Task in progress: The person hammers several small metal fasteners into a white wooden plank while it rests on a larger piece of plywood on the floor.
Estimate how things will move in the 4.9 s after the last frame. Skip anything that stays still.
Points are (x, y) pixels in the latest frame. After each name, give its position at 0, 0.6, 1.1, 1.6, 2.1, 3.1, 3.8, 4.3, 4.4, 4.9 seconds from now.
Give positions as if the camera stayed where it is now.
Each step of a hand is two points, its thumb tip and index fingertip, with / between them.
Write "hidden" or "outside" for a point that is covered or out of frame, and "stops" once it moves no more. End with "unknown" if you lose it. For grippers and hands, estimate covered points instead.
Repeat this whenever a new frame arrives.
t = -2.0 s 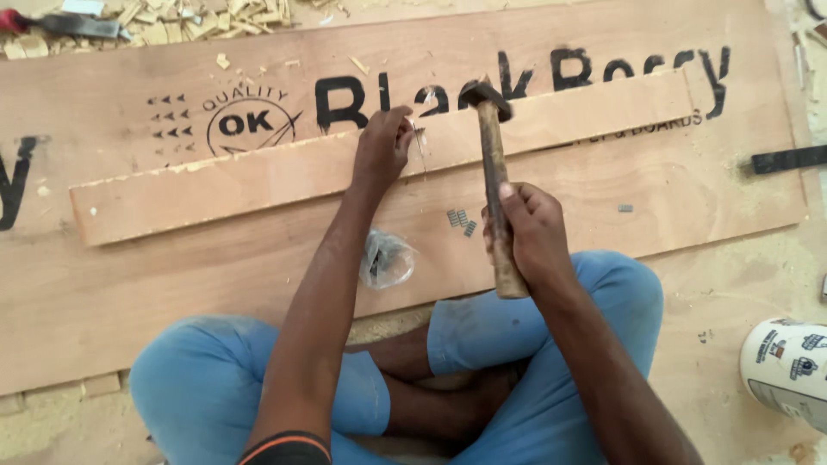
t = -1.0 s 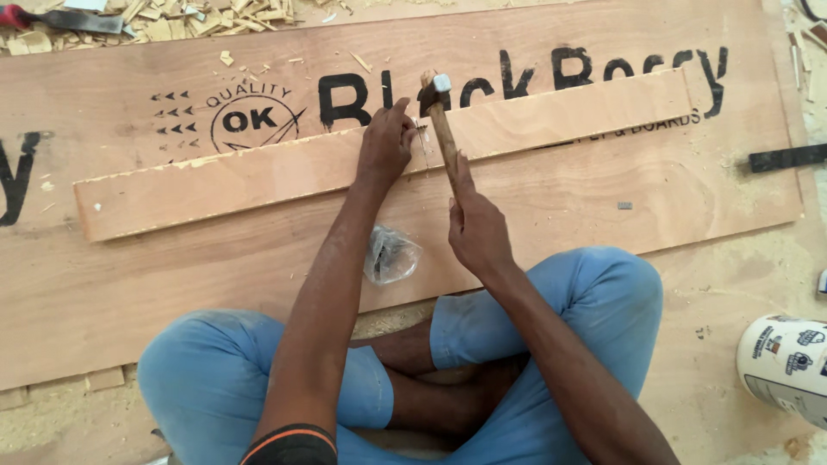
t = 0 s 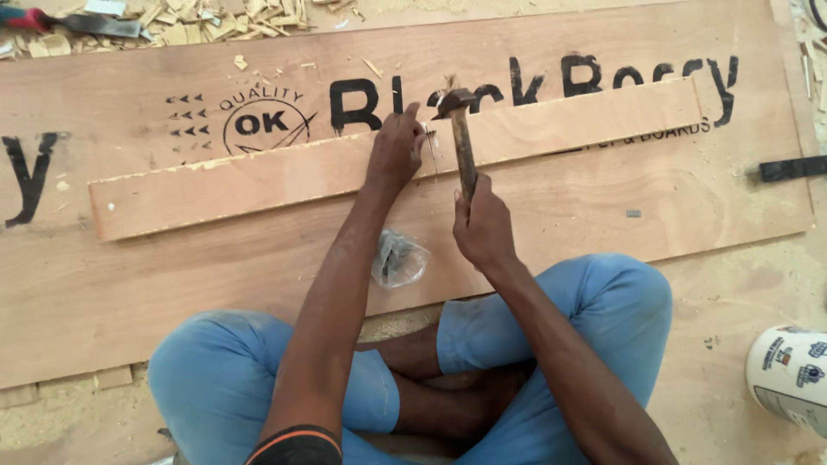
hammer with wooden handle: (463, 152) (454, 153) (475, 144) (517, 115) (513, 58) (519, 68) stops
small corrugated metal fastener: (429, 133) (426, 130) (426, 128) (414, 124) stops
left hand: (422, 136)/(417, 101) (419, 135)/(413, 99) (419, 133)/(410, 96) (406, 153)/(386, 93) (395, 175)/(377, 112) (393, 180)/(378, 119) (400, 171)/(387, 127) (452, 181)/(425, 148) (470, 180)/(446, 146) (419, 161)/(399, 119)
right hand: (458, 190)/(471, 184) (452, 189)/(467, 192) (469, 181)/(481, 188) (504, 148)/(514, 153) (519, 84)/(536, 76) (476, 165)/(467, 105) stops

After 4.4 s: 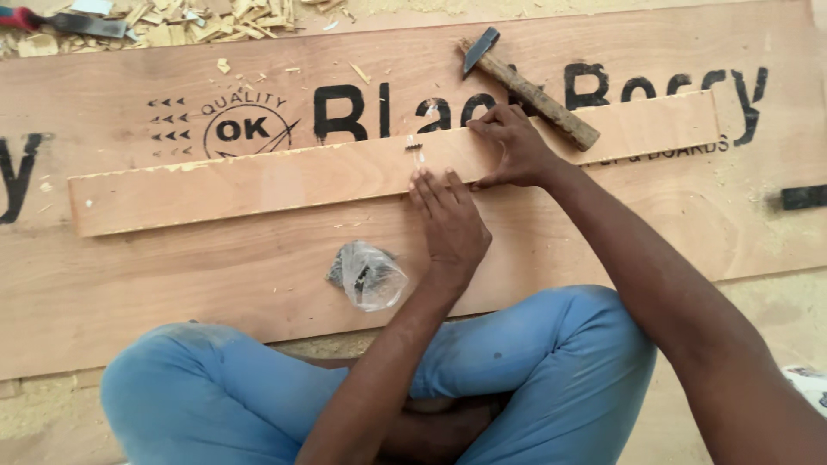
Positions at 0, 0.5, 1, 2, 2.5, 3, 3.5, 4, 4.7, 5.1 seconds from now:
hammer with wooden handle: (527, 92) (527, 92) (527, 92) (528, 53) (476, 146) (472, 138) (485, 134) (469, 143) (472, 150) (478, 151)
left hand: (469, 207)/(445, 170) (412, 188)/(392, 143) (481, 182)/(473, 149) (483, 184)/(468, 151) (477, 183)/(463, 160) (476, 181)/(465, 153) (475, 178)/(464, 150) (475, 184)/(465, 159) (479, 180)/(469, 152) (480, 177)/(472, 146)
right hand: (474, 189)/(470, 125) (476, 191)/(471, 125) (477, 161)/(466, 126) (529, 105)/(538, 115) (503, 180)/(517, 174) (500, 171)/(513, 162) (505, 166)/(515, 156) (499, 169)/(513, 160) (502, 170)/(519, 164) (511, 170)/(521, 162)

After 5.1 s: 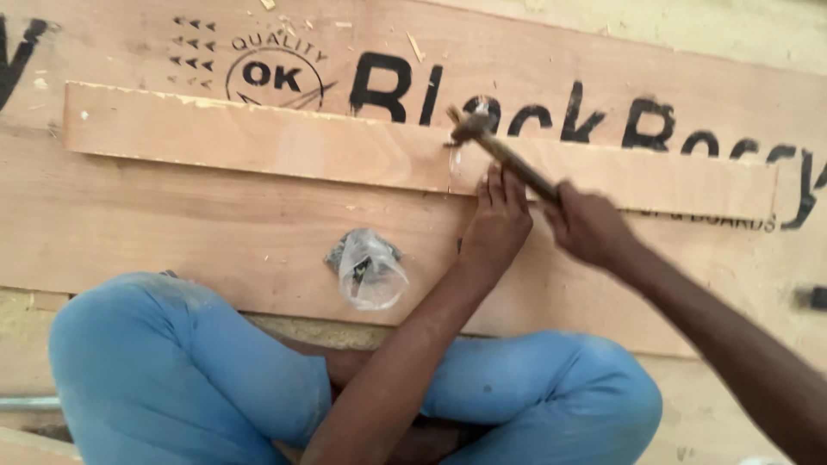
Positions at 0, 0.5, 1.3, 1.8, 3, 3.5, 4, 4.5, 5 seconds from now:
hammer with wooden handle: (519, 168) (546, 152) (616, 120) (596, 148) (499, 220) (510, 192) (546, 143) (593, 117) (664, 89)
left hand: (513, 194)/(515, 160) (514, 200)/(514, 168) (514, 202)/(515, 169) (516, 196)/(518, 161) (398, 194)/(403, 117) (410, 183)/(408, 106) stops
right hand: (548, 198)/(561, 192) (567, 188)/(579, 186) (587, 186)/(592, 204) (569, 196)/(575, 204) (476, 262)/(479, 270) (486, 236)/(493, 245) (519, 205)/(523, 210) (547, 186)/(554, 199) (579, 176)/(574, 196)

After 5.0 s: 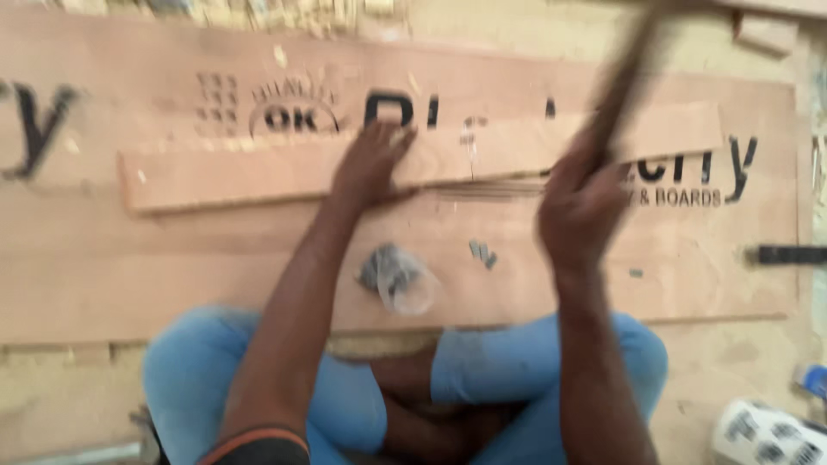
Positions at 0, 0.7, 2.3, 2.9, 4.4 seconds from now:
hammer with wooden handle: (620, 90) (684, 192) (509, 183) (527, 145) (541, 142)
right hand: (571, 157)/(564, 175) (542, 191)/(542, 202) (510, 205)/(515, 227) (516, 171)/(521, 196) (532, 163)/(527, 194)

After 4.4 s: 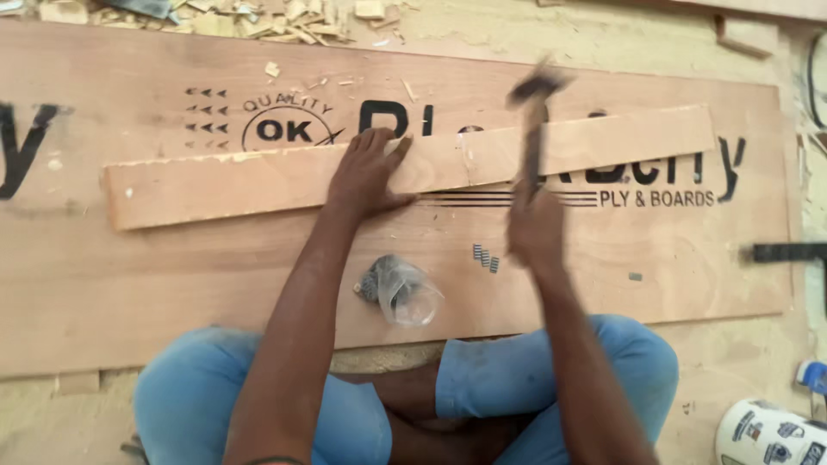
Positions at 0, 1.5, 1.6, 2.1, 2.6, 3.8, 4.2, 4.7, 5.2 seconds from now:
hammer with wooden handle: (532, 149) (501, 159) (585, 125) (544, 150) (584, 165) (594, 164) (600, 163) (607, 165) (660, 176)
long wooden plank with one white face: (419, 165) (411, 173) (415, 173) (410, 170) (426, 162) (426, 158) (423, 157) (426, 157) (404, 172)
left hand: (414, 196)/(410, 130) (409, 208)/(403, 145) (409, 205)/(403, 144) (402, 203)/(399, 140) (397, 200)/(393, 134) (443, 200)/(425, 124) (442, 192)/(425, 128) (409, 191)/(401, 131) (401, 161)/(384, 177)
right hand: (525, 169)/(521, 199) (496, 183)/(496, 211) (563, 146)/(545, 163) (517, 188)/(520, 220) (563, 187)/(549, 221) (580, 178)/(559, 211) (585, 178)/(562, 209) (593, 177)/(567, 208) (639, 186)/(602, 209)

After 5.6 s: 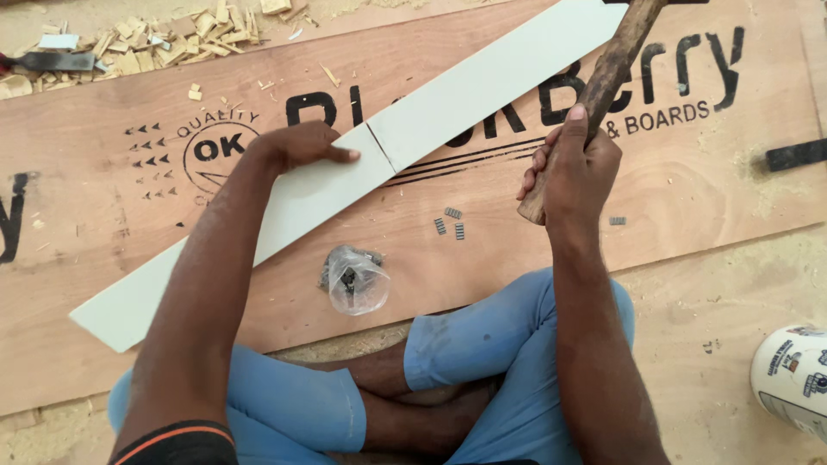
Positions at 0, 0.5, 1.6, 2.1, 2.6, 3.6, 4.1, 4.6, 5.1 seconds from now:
hammer with wooden handle: (603, 88) (604, 86) outside outside outside outside outside outside outside
long wooden plank with one white face: (368, 158) (372, 154) (376, 152) (377, 184) (389, 158) (387, 159) (391, 154) (388, 144) (398, 147)
left hand: (358, 161)/(343, 166) (380, 160)/(342, 155) (402, 158)/(368, 152) (393, 159)/(366, 126) (411, 192)/(404, 122) (397, 194)/(379, 136) (389, 186)/(379, 120) (393, 181)/(371, 113) (401, 166)/(389, 131)
right hand: (583, 103)/(552, 144) (585, 99)/(555, 141) (791, 292)/(733, 310) outside outside outside outside outside outside

